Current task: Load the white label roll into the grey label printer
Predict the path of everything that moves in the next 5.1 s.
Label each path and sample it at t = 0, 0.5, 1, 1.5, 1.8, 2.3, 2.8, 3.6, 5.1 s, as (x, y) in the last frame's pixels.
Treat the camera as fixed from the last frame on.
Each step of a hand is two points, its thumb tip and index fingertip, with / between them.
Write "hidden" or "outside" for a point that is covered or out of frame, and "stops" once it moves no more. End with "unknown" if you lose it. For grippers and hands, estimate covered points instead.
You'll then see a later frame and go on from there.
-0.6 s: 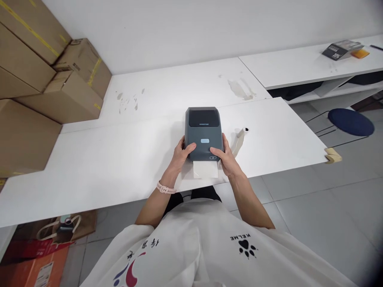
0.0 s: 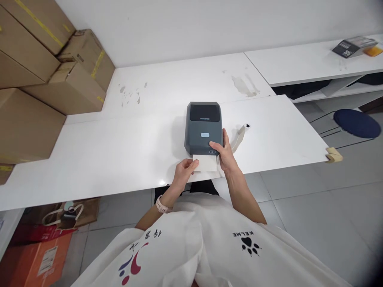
grey label printer with hinged lid: (205, 128) (205, 128) (205, 127) (206, 107) (205, 103) stops
large white label roll: (203, 124) (203, 124) (203, 124) (203, 124) (203, 124) (202, 123) (242, 99) (234, 111) (234, 111)
small white label roll: (246, 128) (246, 128) (246, 128) (246, 128) (246, 128) (246, 128) (246, 128) (239, 121) (200, 128)
left hand: (198, 158)/(193, 162) (189, 155)/(190, 164) (181, 137)/(184, 130) (191, 128)/(188, 112) (191, 130)/(188, 116) (189, 130)/(190, 117) (190, 130)/(190, 117) (190, 131)/(190, 116) (196, 128)/(191, 117)
right hand: (210, 141)/(225, 127) (206, 133)/(223, 115) (223, 136)/(224, 124) (228, 76)/(242, 49) (216, 74)/(234, 42) (200, 132)/(194, 116) (237, 108)/(240, 91) (234, 129)/(226, 121) (202, 148)/(199, 146)

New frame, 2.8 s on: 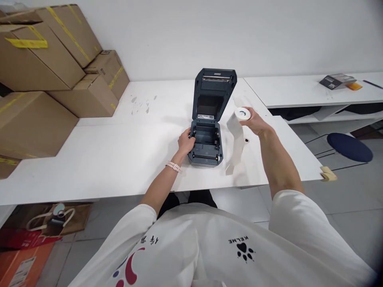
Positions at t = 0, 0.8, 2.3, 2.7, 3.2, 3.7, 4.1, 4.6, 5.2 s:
grey label printer with hinged lid: (209, 117) (209, 117) (209, 117) (209, 117) (209, 117) (208, 131) (208, 139) stops
large white label roll: (241, 116) (235, 125) stops
small white label roll: (246, 142) (239, 135) (203, 139) stops
left hand: (193, 140)/(194, 128) (193, 140)/(193, 128) (199, 138)/(195, 128) (200, 137)/(195, 129) (205, 152)/(192, 138) (186, 140)/(185, 137) (204, 144)/(198, 135) (199, 162)/(196, 166) (185, 153)/(189, 158)
right hand: (237, 124)/(240, 109) (234, 142)/(227, 134) (204, 157)/(201, 155) (203, 158)/(201, 155) (240, 107)/(240, 97) (240, 112)/(224, 115) (214, 146)/(224, 134) (214, 146)/(222, 135) (209, 143)/(223, 126)

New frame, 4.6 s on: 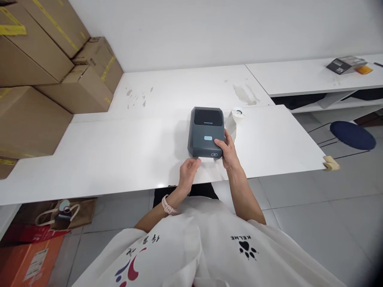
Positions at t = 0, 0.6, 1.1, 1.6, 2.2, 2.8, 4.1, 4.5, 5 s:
grey label printer with hinged lid: (207, 132) (207, 132) (209, 118) (209, 107) stops
large white label roll: (236, 116) (236, 116) (236, 116) (236, 116) (236, 116) (236, 116) (203, 127) stops
small white label roll: (205, 131) (205, 131) (205, 131) (205, 131) (202, 133) (247, 129) stops
left hand: (199, 156)/(197, 160) (185, 147)/(190, 152) (189, 114)/(191, 107) (198, 133)/(191, 117) (193, 134)/(188, 115) (192, 133)/(188, 116) (194, 132)/(185, 115) (194, 132)/(187, 117) (195, 130)/(188, 122)
right hand: (215, 139)/(222, 127) (210, 136)/(225, 118) (236, 106)/(236, 92) (222, 94)/(224, 86) (205, 137)/(197, 133) (245, 134)/(245, 125) (202, 135)/(197, 121) (196, 159)/(195, 144) (194, 160)/(193, 145)

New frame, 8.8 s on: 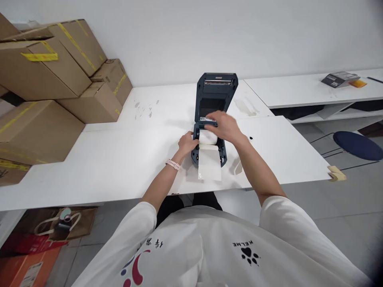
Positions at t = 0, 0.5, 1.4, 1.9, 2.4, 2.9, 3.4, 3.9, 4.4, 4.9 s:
grey label printer with hinged lid: (212, 114) (212, 114) (212, 114) (212, 114) (212, 114) (212, 114) (212, 114) (211, 140) stops
large white label roll: (208, 137) (222, 128) (233, 126) stops
small white label roll: (250, 139) (250, 139) (249, 140) (205, 131) (204, 140) (206, 140) stops
left hand: (198, 143)/(196, 135) (196, 141)/(196, 134) (195, 141)/(195, 135) (196, 141)/(195, 135) (198, 141)/(195, 135) (202, 138)/(197, 132) (205, 156)/(194, 145) (191, 139)/(191, 137) (205, 148)/(200, 141) (210, 168)/(203, 175)
right hand: (203, 126)/(204, 116) (222, 141)/(212, 122) (248, 145)/(245, 138) (208, 137)/(203, 133) (206, 157)/(201, 154) (205, 163)/(201, 157) (232, 96)/(228, 85) (224, 140)/(222, 128) (216, 149)/(224, 135) (216, 148)/(227, 135)

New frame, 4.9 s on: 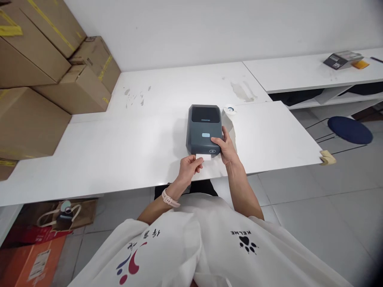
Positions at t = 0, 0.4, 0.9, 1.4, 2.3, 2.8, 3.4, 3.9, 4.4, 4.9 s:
grey label printer with hinged lid: (205, 129) (205, 129) (207, 112) (207, 103) stops
large white label roll: (230, 112) (230, 112) (230, 112) (230, 112) (230, 112) (230, 112) (210, 109) (202, 125) stops
small white label roll: (203, 129) (203, 129) (203, 129) (202, 127) (247, 120) (243, 122) stops
left hand: (205, 156)/(199, 164) (184, 150)/(189, 153) (190, 118)/(187, 107) (191, 131)/(189, 115) (191, 131)/(188, 115) (191, 132)/(188, 115) (191, 131)/(187, 115) (191, 131)/(187, 115) (193, 126)/(188, 119) (199, 135)/(189, 125)
right hand: (211, 136)/(224, 123) (207, 133)/(223, 115) (235, 96)/(235, 80) (205, 123)/(199, 124) (242, 127)/(244, 120) (228, 121)/(227, 111) (211, 119)/(208, 105) (202, 131)/(198, 118) (200, 152)/(197, 142) (199, 152)/(196, 141)

